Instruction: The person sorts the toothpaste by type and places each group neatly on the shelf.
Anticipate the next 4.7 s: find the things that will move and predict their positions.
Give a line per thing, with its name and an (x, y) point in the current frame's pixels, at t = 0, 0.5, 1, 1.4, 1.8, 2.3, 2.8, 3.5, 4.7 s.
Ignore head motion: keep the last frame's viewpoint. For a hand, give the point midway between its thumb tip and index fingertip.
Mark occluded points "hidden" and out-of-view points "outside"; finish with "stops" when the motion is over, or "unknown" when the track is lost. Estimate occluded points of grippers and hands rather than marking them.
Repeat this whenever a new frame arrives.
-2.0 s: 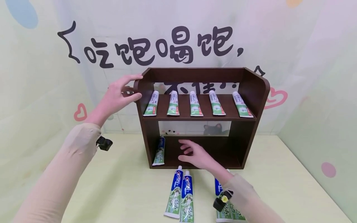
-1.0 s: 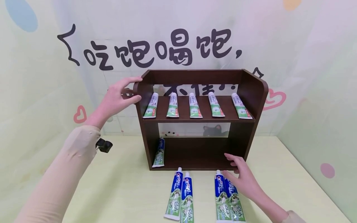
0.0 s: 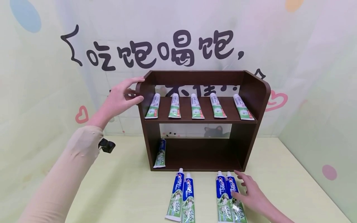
blue and green Crest toothpaste tube: (235, 199) (236, 200) (235, 199) (234, 198) (234, 199) (225, 182) (199, 160) (180, 147) (177, 153)
right hand: (226, 181) (225, 188) (224, 188) (222, 188) (226, 186) (217, 170) (193, 150) (176, 140) (171, 147)

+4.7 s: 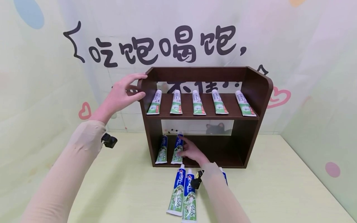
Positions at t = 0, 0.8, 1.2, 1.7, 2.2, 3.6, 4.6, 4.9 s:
blue and green Crest toothpaste tube: (224, 178) (224, 178) (224, 178) (224, 178) (224, 178) (224, 178) (226, 193) (226, 193)
right hand: (172, 144) (171, 147) (171, 147) (171, 147) (172, 148) (214, 160) (216, 184) (215, 185)

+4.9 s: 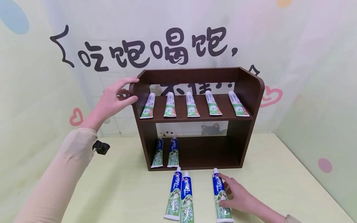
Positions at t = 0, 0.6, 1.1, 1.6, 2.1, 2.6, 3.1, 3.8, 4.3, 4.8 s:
blue and green Crest toothpaste tube: (221, 196) (219, 196) (218, 196) (211, 180) (206, 162) (200, 148) (197, 145) (193, 147) (191, 150) (191, 151)
right hand: (211, 187) (207, 186) (205, 185) (201, 172) (197, 157) (192, 144) (189, 141) (186, 142) (186, 145) (185, 146)

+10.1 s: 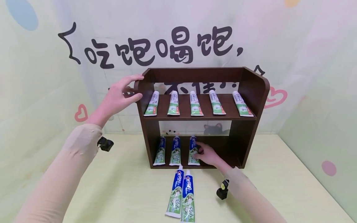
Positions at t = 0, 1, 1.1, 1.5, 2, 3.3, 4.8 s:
blue and green Crest toothpaste tube: (188, 198) (188, 198) (188, 198) (188, 198) (188, 197) (197, 197) (201, 194)
right hand: (189, 148) (185, 161) (184, 163) (182, 171) (181, 179) (185, 184) (190, 184)

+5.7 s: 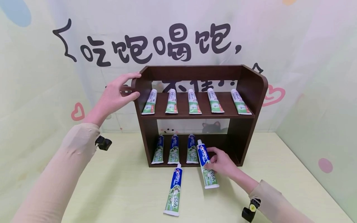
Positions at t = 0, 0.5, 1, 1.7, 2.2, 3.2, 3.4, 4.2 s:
blue and green Crest toothpaste tube: (207, 165) (209, 152) (210, 146) (208, 144) (207, 146) (208, 148) stops
right hand: (199, 157) (203, 145) (205, 140) (203, 138) (202, 139) (200, 144) stops

